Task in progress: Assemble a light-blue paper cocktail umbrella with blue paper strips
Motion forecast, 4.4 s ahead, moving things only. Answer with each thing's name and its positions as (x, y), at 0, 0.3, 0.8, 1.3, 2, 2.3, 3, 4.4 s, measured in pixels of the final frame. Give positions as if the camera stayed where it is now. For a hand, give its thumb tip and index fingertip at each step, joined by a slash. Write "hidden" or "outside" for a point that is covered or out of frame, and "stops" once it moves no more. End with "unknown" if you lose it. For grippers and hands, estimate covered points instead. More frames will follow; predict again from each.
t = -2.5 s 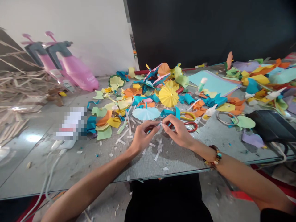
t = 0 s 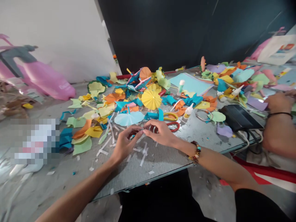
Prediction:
narrow blue paper strip: (142, 131) (143, 134) (144, 135) (144, 136) (147, 131) (142, 129) (137, 125) (138, 123)
left hand: (142, 132)/(143, 131) (143, 132)/(142, 132) (144, 135)/(143, 136) (143, 136)/(142, 137) (140, 132)/(139, 132) (138, 130)/(138, 130) (129, 125)/(127, 125) (138, 133)/(140, 128)
right hand: (143, 131)/(143, 130) (145, 131)/(146, 132) (145, 136)/(147, 134) (145, 136)/(147, 134) (164, 111)/(158, 115) (143, 131)/(143, 131) (146, 127)/(145, 128) (145, 127)/(146, 126)

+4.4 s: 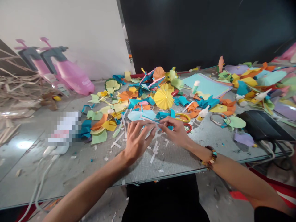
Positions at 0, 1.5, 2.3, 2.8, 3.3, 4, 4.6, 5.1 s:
narrow blue paper strip: (152, 121) (156, 127) (156, 128) (156, 129) (156, 128) (155, 128) (156, 127) (160, 121)
left hand: (152, 130)/(154, 126) (154, 131)/(156, 129) (154, 132)/(157, 129) (154, 131)/(157, 129) (154, 132)/(156, 131) (154, 132)/(156, 130) (151, 128)/(153, 129) (144, 123)/(144, 124)
right hand: (159, 125)/(159, 124) (160, 129)/(157, 129) (159, 130)/(157, 130) (159, 130)/(157, 130) (159, 131)/(157, 131) (158, 130)/(156, 130) (158, 129)/(158, 130) (166, 120)/(166, 122)

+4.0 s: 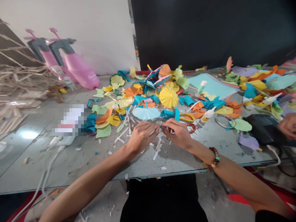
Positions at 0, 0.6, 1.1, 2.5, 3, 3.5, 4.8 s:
narrow blue paper strip: (160, 126) (161, 125) (165, 119) (168, 119) (165, 120) (164, 122) (162, 135)
left hand: (159, 129)/(161, 128) (156, 125)/(157, 126) (149, 120)/(149, 120) (156, 127)/(153, 118) (154, 124)/(150, 118) (153, 124)/(150, 118) (158, 131)/(158, 123)
right hand: (163, 128)/(160, 128) (163, 127)/(163, 127) (172, 118)/(172, 120) (177, 116)/(177, 115) (174, 118)/(174, 118) (174, 118)/(173, 118) (161, 130)/(161, 132)

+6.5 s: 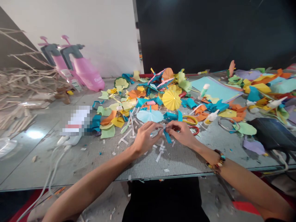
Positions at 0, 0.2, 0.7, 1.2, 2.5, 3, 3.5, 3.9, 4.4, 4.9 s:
narrow blue paper strip: (167, 136) (167, 135) (167, 134) (166, 133) (166, 133) (166, 132) (164, 133) (166, 133) (170, 127) (169, 126)
left hand: (162, 130)/(163, 129) (162, 130)/(165, 128) (161, 130)/(164, 129) (161, 131)/(164, 129) (161, 130)/(164, 129) (161, 130)/(164, 129) (160, 130)/(162, 130) (159, 129)/(160, 129) (155, 129)/(157, 128) (160, 131)/(165, 126)
right hand: (165, 129)/(166, 130) (164, 128)/(165, 129) (164, 129)/(165, 131) (165, 130)/(165, 131) (165, 130)/(165, 131) (165, 130)/(164, 131) (164, 131)/(163, 132) (164, 130)/(164, 131) (170, 121)/(170, 123) (170, 120)/(170, 121)

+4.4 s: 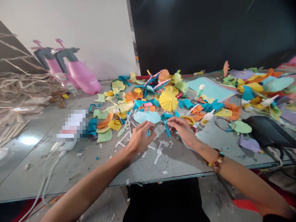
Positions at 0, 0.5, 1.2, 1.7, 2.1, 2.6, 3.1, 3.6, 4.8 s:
narrow blue paper strip: (167, 128) (166, 128) (165, 129) (164, 129) (164, 133) (165, 137) (162, 131) (161, 130) (160, 128)
left hand: (152, 131)/(155, 130) (157, 133)/(162, 128) (164, 139)/(165, 137) (162, 138)/(165, 131) (157, 130)/(160, 126) (159, 131)/(160, 130) (157, 129)/(157, 129) stops
right hand: (167, 122)/(167, 124) (167, 122)/(167, 122) (167, 122)/(167, 123) (168, 122)/(167, 123) (165, 127)/(166, 127) (163, 131)/(163, 132) (164, 127)/(162, 126) (164, 130)/(161, 128) (166, 133)/(159, 126)

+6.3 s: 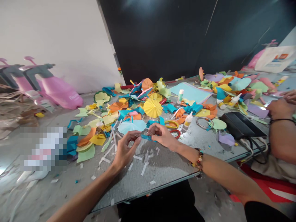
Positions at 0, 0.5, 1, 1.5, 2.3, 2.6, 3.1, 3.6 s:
left hand: (141, 138)/(140, 134) (147, 147)/(147, 137) (144, 141)/(146, 137) (148, 144)/(148, 138) (149, 147)/(148, 139) (150, 147)/(148, 140) (148, 146)/(146, 137) (146, 144)/(145, 135)

